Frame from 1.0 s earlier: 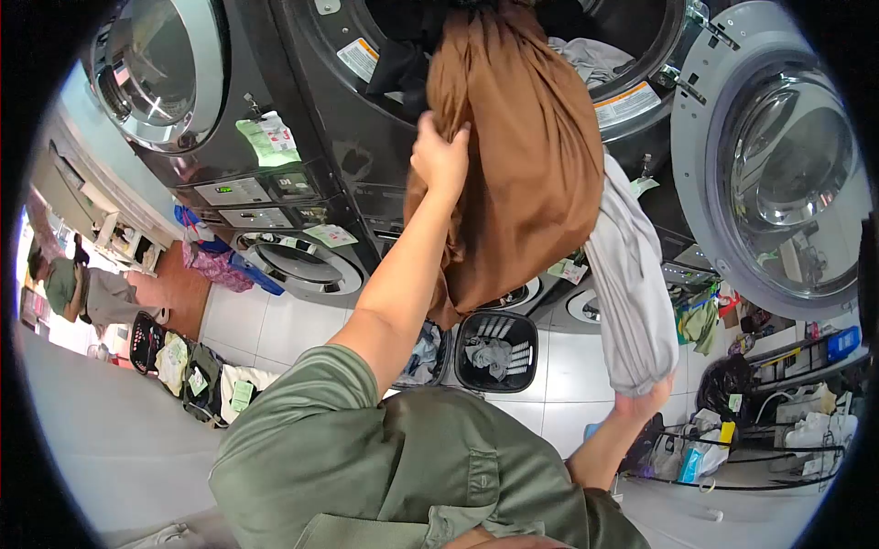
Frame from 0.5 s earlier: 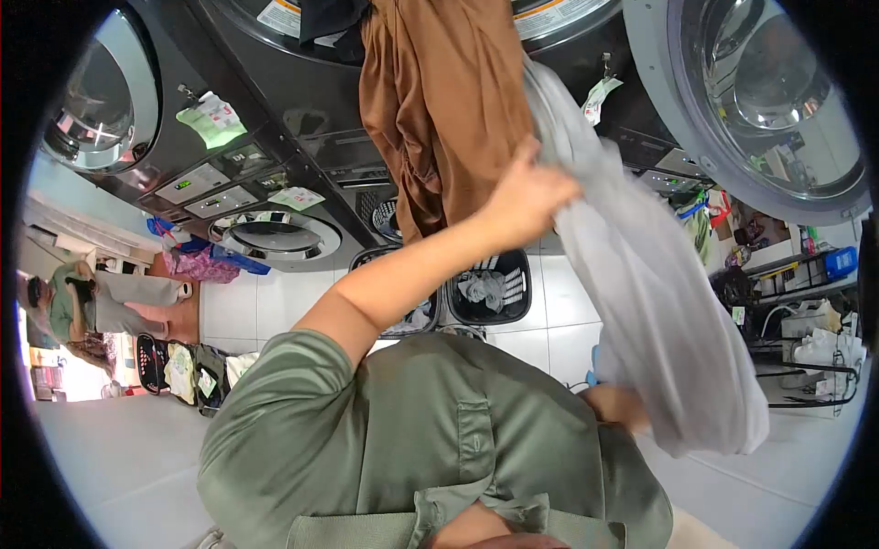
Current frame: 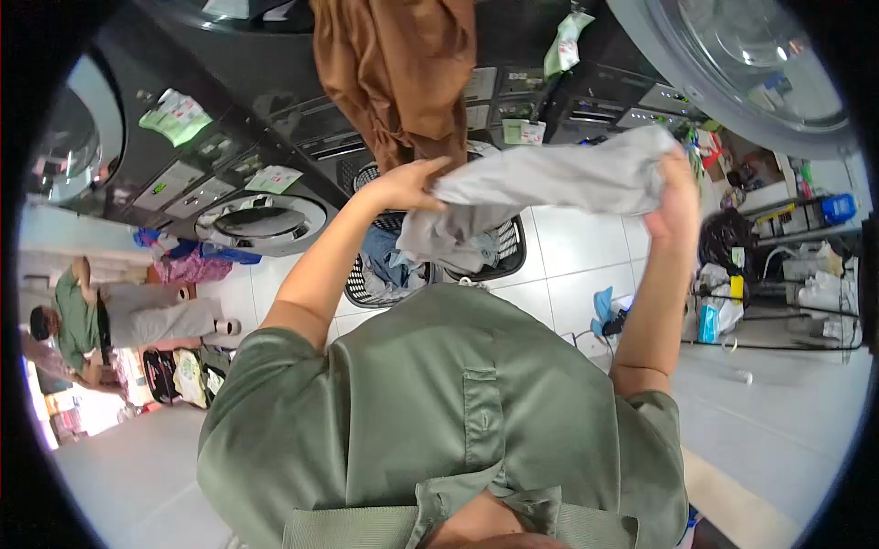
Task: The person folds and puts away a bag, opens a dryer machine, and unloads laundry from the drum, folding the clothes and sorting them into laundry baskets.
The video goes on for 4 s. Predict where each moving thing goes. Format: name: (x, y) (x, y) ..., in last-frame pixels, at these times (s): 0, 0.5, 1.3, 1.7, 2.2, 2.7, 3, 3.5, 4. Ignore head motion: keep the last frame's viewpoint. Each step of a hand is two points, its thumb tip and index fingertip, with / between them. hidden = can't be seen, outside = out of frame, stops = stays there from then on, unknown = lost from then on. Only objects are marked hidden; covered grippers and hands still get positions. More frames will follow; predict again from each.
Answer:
light gray garment: (529, 185) (427, 245) (436, 246) (452, 112) (398, 43) (385, 58) (388, 61) (399, 56) (481, 131)
left hand: (451, 197)/(456, 156) (404, 246)/(398, 221) (390, 290)/(405, 274) (325, 103)/(318, 82) (310, 20)/(305, 10) (320, 18)/(309, 10) (318, 19)/(308, 10) (281, 55)/(277, 35) (509, 27)/(510, 26)
right hand: (655, 161)/(649, 140) (469, 139)/(483, 137) (494, 108)/(500, 112) (596, 14)/(587, 8) outside outside outside outside (512, 54)/(522, 45)

